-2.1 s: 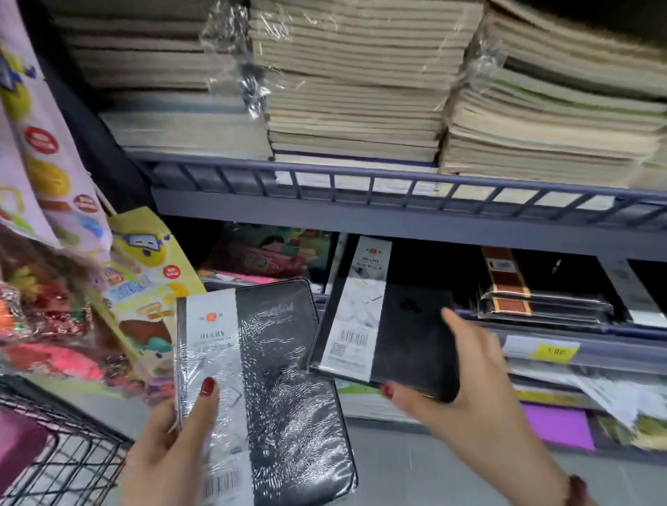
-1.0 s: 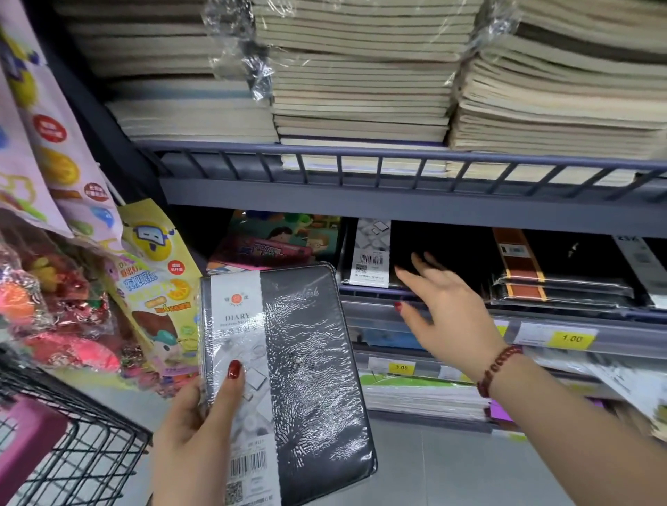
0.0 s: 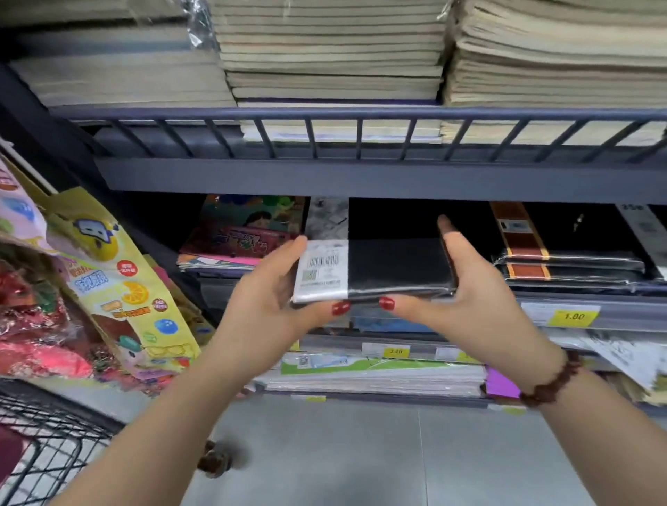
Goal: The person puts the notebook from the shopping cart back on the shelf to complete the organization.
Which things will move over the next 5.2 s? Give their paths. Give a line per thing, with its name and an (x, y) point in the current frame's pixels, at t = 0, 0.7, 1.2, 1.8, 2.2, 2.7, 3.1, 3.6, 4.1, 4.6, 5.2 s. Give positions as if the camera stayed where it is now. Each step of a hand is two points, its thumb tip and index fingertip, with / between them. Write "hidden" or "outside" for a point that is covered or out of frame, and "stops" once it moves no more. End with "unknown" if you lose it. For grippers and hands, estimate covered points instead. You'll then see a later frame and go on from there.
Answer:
black diary with white band: (375, 269) (387, 233) (400, 231) stops
left hand: (340, 312)/(326, 244) (362, 260)/(335, 205) (335, 273)/(312, 238) unknown
right hand: (385, 307)/(434, 208) (400, 261)/(448, 208) (393, 285)/(420, 226) unknown

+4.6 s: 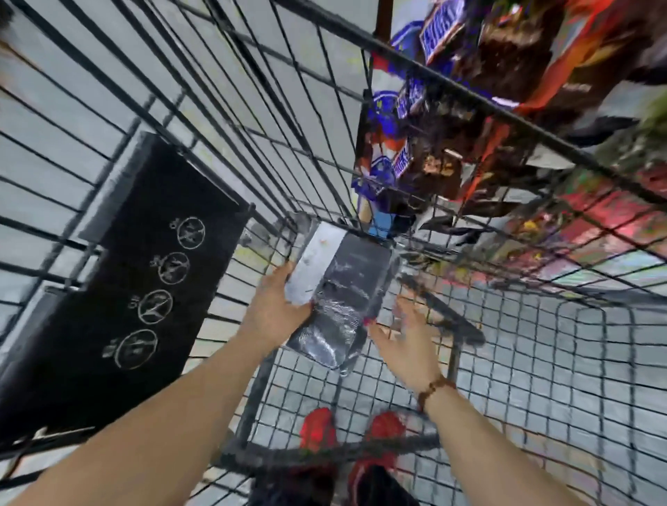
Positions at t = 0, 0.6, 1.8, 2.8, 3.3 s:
black diary with white band: (339, 292) (371, 319) (435, 342) hidden hidden
black diary with white band: hidden (317, 280) (345, 316) hidden hidden
left hand: (312, 303)/(293, 268) (350, 334)/(335, 314) (322, 319)/(303, 297) unknown
right hand: (364, 324)/(389, 298) (390, 323)/(396, 330) (463, 357)/(457, 357) unknown

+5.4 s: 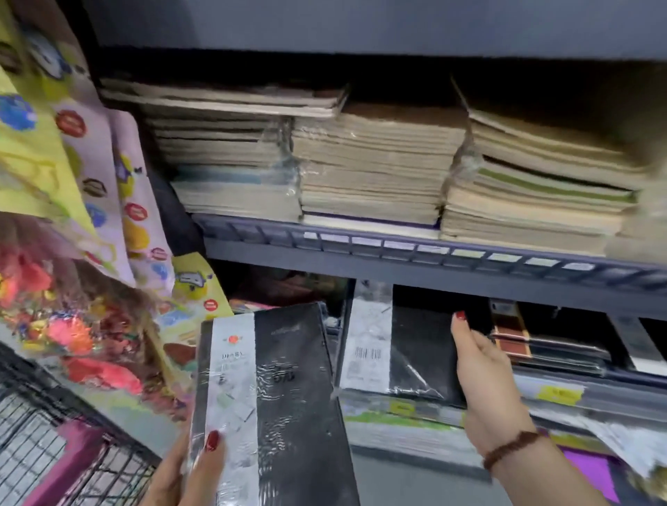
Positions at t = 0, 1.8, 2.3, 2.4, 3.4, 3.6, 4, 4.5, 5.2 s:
black diary with white band: hidden (296, 405) (374, 338) (385, 336) (405, 296) (406, 295) (406, 294) (411, 292) (411, 288)

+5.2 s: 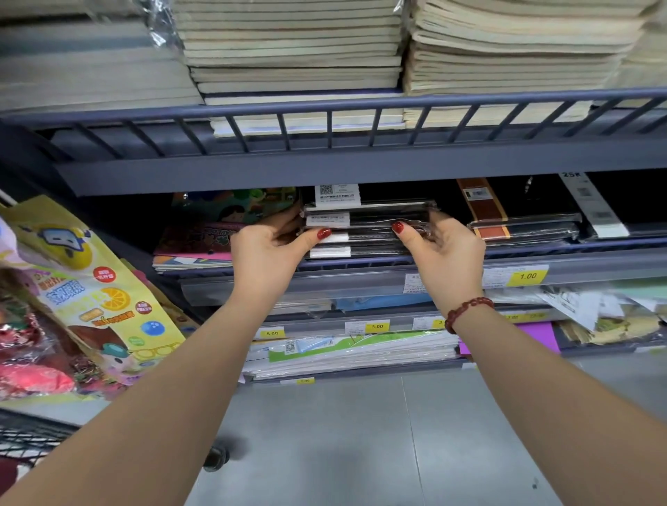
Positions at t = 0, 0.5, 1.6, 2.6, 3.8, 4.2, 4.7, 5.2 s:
black notebooks with red-orange band: (518, 209) (518, 209) (518, 209) (519, 216) (501, 212) (508, 212) (508, 211) (520, 212)
left hand: (325, 227)/(304, 213) (311, 220)/(316, 224) (401, 306)/(378, 242) (494, 240)/(450, 214) (470, 239)/(447, 241) (467, 236)/(441, 201) (466, 236)/(452, 232) (490, 256)/(471, 216)
right hand: (399, 221)/(424, 204) (424, 216)/(415, 208) (556, 301)/(578, 228) (556, 240)/(561, 197) (526, 235)/(535, 207) (538, 231)/(538, 203) (537, 231)/(536, 228) (606, 249)/(608, 198)

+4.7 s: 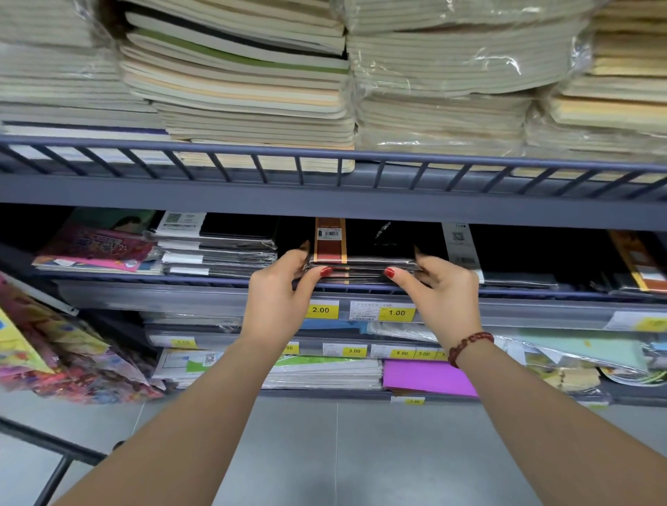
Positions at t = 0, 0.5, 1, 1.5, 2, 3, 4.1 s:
left hand: (317, 267)/(310, 262) (318, 288)/(311, 249) (488, 290)/(466, 248) (478, 274)/(437, 243) (476, 274)/(434, 265) (615, 281)/(579, 279) (602, 281)/(569, 268)
right hand: (388, 269)/(400, 266) (435, 293)/(448, 244) (543, 289)/(555, 247) (541, 271)/(541, 271) (545, 275)/(541, 267) (655, 281)/outside (655, 286)/(655, 279)

